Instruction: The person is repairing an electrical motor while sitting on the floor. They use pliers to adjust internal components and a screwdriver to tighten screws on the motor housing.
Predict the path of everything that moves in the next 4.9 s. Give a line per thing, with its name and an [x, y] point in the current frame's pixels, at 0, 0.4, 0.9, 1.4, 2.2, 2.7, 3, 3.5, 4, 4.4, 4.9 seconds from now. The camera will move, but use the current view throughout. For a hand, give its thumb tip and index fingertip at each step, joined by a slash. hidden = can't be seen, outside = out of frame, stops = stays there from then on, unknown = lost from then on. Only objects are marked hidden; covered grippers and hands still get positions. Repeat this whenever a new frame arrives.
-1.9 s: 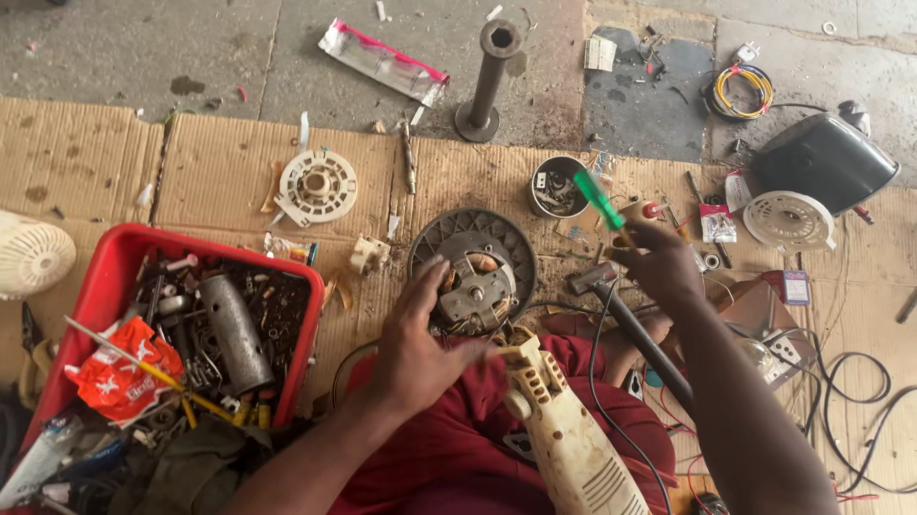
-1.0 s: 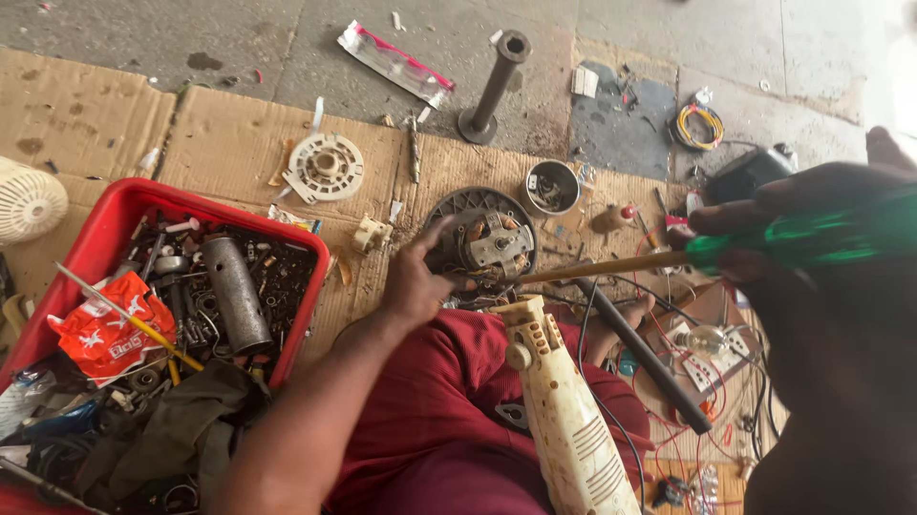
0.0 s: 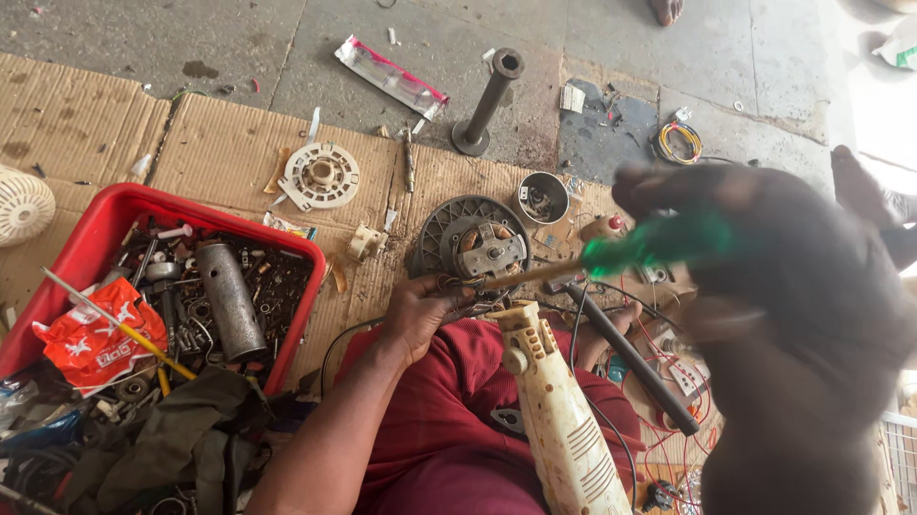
green-handled screwdriver: [602, 259] [566, 296] [608, 254] [514, 296] [442, 361] [446, 359] [468, 346] [472, 360] [430, 365] [452, 357] [452, 366]
fan motor with copper windings: [490, 253] [491, 250] [473, 247] [502, 248] [530, 266] [523, 263] [511, 261] [525, 262] [526, 263] [516, 260] [511, 264]
left hand: [467, 292]/[467, 282] [464, 284]/[469, 275] [457, 293]/[460, 283] [450, 308]/[451, 281] [482, 332]/[475, 304] [470, 326]/[475, 307] [459, 326]/[461, 321] [481, 328]/[489, 308] [477, 315]/[480, 296] [465, 328]/[462, 312] [460, 323]/[470, 299]
right hand: [695, 279]/[734, 204] [715, 242]/[676, 221] [533, 264]/[551, 257] [516, 333]/[521, 284] [477, 355]/[467, 325] [478, 351]/[463, 327] [497, 350]/[476, 314] [501, 354]/[498, 331] [472, 356]/[465, 330] [476, 380]/[467, 325] [490, 369]/[472, 335]

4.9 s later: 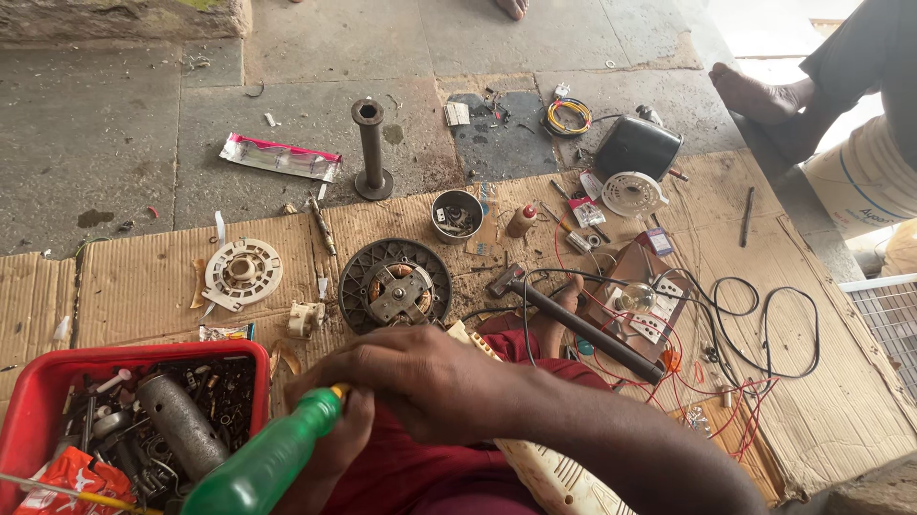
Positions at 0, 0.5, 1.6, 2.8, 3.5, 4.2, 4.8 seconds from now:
green-handled screwdriver: [314, 415] [313, 413] [308, 422] [339, 386] [345, 377] [356, 367] [382, 370]
left hand: [371, 367]/[373, 340] [380, 368]/[381, 341] [389, 352]/[384, 327] [393, 342]/[385, 323] [394, 337]/[384, 322] [399, 337]/[389, 324] [403, 334]/[393, 325]
right hand: [361, 403]/[322, 379] [360, 402]/[326, 385] [360, 399]/[326, 374] [377, 377]/[343, 340] [372, 376]/[344, 342] [371, 368]/[354, 332] [363, 373]/[354, 338]

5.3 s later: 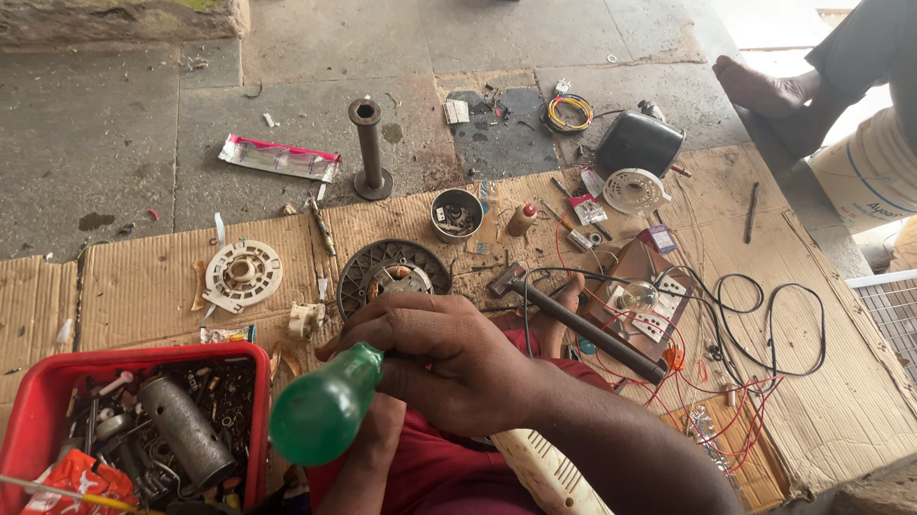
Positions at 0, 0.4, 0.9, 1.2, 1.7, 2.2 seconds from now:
green-handled screwdriver: [351, 375] [601, 162] [418, 456] [441, 411] [437, 391] [437, 391]
left hand: [390, 344]/[380, 339] [396, 339]/[392, 335] [275, 361]/[261, 353] [408, 373]/[403, 362] [415, 304]/[368, 244] [434, 298]/[389, 241]
right hand: [368, 376]/[349, 357] [549, 226]/[546, 184] [448, 483]/[437, 471] [440, 394]/[429, 354] [521, 282]/[518, 284] [502, 260]/[499, 267]

